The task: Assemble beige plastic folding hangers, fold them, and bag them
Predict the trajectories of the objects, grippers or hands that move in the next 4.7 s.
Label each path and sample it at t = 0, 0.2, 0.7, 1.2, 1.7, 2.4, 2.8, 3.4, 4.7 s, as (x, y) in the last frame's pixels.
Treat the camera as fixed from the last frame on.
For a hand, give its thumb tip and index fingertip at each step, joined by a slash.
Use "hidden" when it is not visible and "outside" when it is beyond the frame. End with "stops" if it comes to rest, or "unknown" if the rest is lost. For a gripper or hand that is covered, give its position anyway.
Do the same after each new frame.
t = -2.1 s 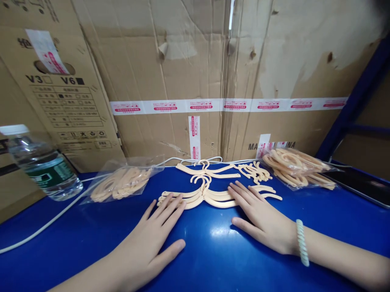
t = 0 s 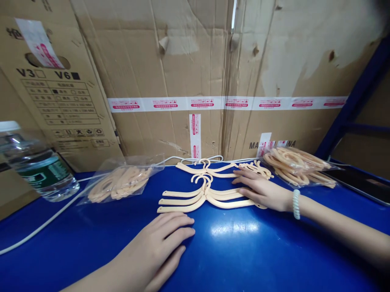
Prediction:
beige folding hanger: (205, 171) (206, 171) (209, 165) (204, 169) (205, 196) (207, 202) (207, 200) (202, 195) (205, 209)
beige hanger end piece: hidden hidden hidden hidden hidden hidden (261, 167) (250, 169) (261, 186)
left hand: (178, 244)/(198, 236) (177, 245)/(198, 236) (178, 244)/(199, 237) (169, 216)/(175, 188) (178, 225)/(192, 214) (180, 227)/(196, 217) (180, 228)/(194, 216) (175, 221)/(187, 212) (174, 222)/(189, 215)
right hand: (238, 191)/(232, 185) (237, 189)/(231, 184) (241, 186)/(232, 180) (260, 198)/(242, 182) (267, 194)/(260, 201) (255, 183)/(252, 183) (262, 169)/(257, 170) (257, 183)/(255, 181) (252, 202)/(256, 203)

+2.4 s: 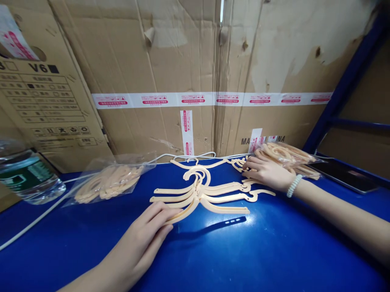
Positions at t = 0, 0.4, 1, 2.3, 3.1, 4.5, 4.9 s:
beige folding hanger: (199, 197) (198, 196) (193, 192) (196, 204) (196, 201) (197, 205) (195, 199)
beige hanger end piece: hidden (251, 162) (239, 164) (250, 180) (256, 177) (256, 199) (252, 193)
left hand: (170, 223)/(186, 212) (170, 223)/(184, 211) (165, 217)/(177, 208) (164, 218)/(179, 211) (164, 220)/(179, 212) unknown
right hand: (246, 177)/(243, 178) (252, 164)/(247, 165) (246, 177)/(245, 175) (241, 196)/(244, 196) (240, 195)/(245, 196) (258, 199)/(263, 201) (254, 191)/(262, 194)

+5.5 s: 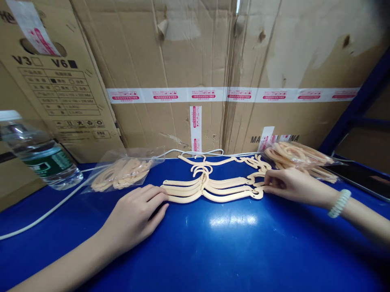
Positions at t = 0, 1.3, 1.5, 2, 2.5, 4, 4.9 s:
left hand: (165, 203)/(170, 201) (168, 205)/(175, 204) (169, 205)/(176, 204) (169, 208)/(177, 208) (168, 211)/(175, 216) (166, 213)/(174, 218) (170, 184)/(178, 183)
right hand: (263, 187)/(269, 189) (263, 189)/(265, 183) (262, 184)/(265, 181) (261, 177)/(267, 177) (261, 178)/(265, 179) (259, 180)/(262, 181) (261, 170)/(261, 173)

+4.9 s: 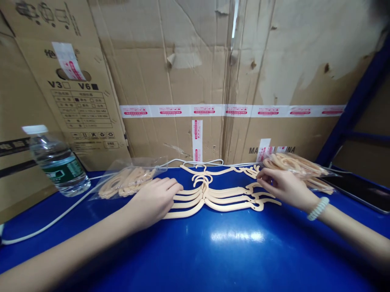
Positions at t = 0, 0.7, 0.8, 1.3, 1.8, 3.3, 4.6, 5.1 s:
beige folding hanger: (232, 169) (233, 168) (233, 168) (215, 165) (204, 178) (205, 198) (204, 193) (209, 209)
beige hanger end piece: hidden hidden hidden (263, 170) (267, 168) (255, 185) (270, 177) (272, 210)
left hand: (173, 192)/(180, 192) (198, 175)/(197, 171) (198, 174)/(197, 171) (198, 162)/(196, 161) (182, 194)/(184, 192) (180, 208)/(191, 203) (182, 214)/(189, 212) (183, 221)/(187, 227)
right hand: (258, 180)/(259, 183) (262, 174)/(258, 176) (262, 175)/(257, 175) (260, 174)/(261, 176) (265, 167)/(267, 169) (250, 197)/(252, 200) (274, 172)/(269, 174) (274, 207)/(276, 208)

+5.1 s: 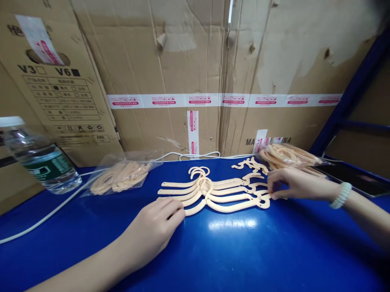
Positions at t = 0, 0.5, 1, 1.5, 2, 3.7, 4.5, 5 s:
beige folding hanger: (204, 190) (204, 190) (204, 190) (204, 190) (206, 186) (207, 173) stops
beige folding hanger: (202, 185) (202, 185) (202, 185) (202, 185) (205, 181) (206, 170) stops
beige folding hanger: (201, 180) (201, 180) (201, 180) (201, 180) (204, 177) (204, 166) stops
beige folding hanger: (205, 195) (205, 195) (205, 195) (205, 195) (206, 191) (207, 177) stops
beige folding hanger: (206, 201) (204, 202) (204, 202) (204, 203) (206, 197) (208, 181) stops
beige hanger end piece: (267, 199) (271, 201) (271, 201) (271, 201) (268, 192) (264, 185) stops
pile of beige hanger end pieces: (251, 165) (251, 165) (245, 165) (233, 160) (238, 161) stops
left hand: (179, 213)/(184, 219) (183, 218)/(187, 219) (181, 217)/(186, 219) (181, 217)/(184, 220) (184, 218)/(189, 208) unknown
right hand: (269, 196)/(272, 196) (264, 163)/(255, 165) (253, 163)/(233, 159) (235, 160)/(231, 156) (230, 206)/(228, 181) unknown

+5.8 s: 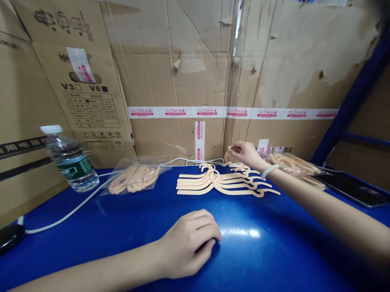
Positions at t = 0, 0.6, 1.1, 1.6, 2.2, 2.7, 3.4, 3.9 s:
beige folding hanger: (214, 186) (214, 186) (213, 184) (218, 188) (232, 191) (233, 196) (227, 204) (225, 186)
beige hanger end piece: (264, 191) (264, 191) (262, 186) (272, 194) (252, 185) (253, 189) (247, 204) hidden
beige hanger end piece: (230, 152) (188, 201) (182, 199) (170, 193) (169, 193) (170, 195) (161, 195) (157, 200)
left hand: (213, 240)/(224, 244) (204, 200)/(202, 209) (201, 209)/(190, 206) (188, 196)/(182, 202) (183, 197)/(178, 202) (184, 199)/(180, 204) (185, 204)/(170, 207) (182, 200)/(170, 204)
right hand: (228, 150)/(229, 154) (216, 206)/(215, 201) (230, 198)/(223, 178) (239, 198)/(241, 201) (246, 197)/(242, 194) (246, 198)/(244, 197) (243, 209)/(239, 206) (241, 206)/(238, 201)

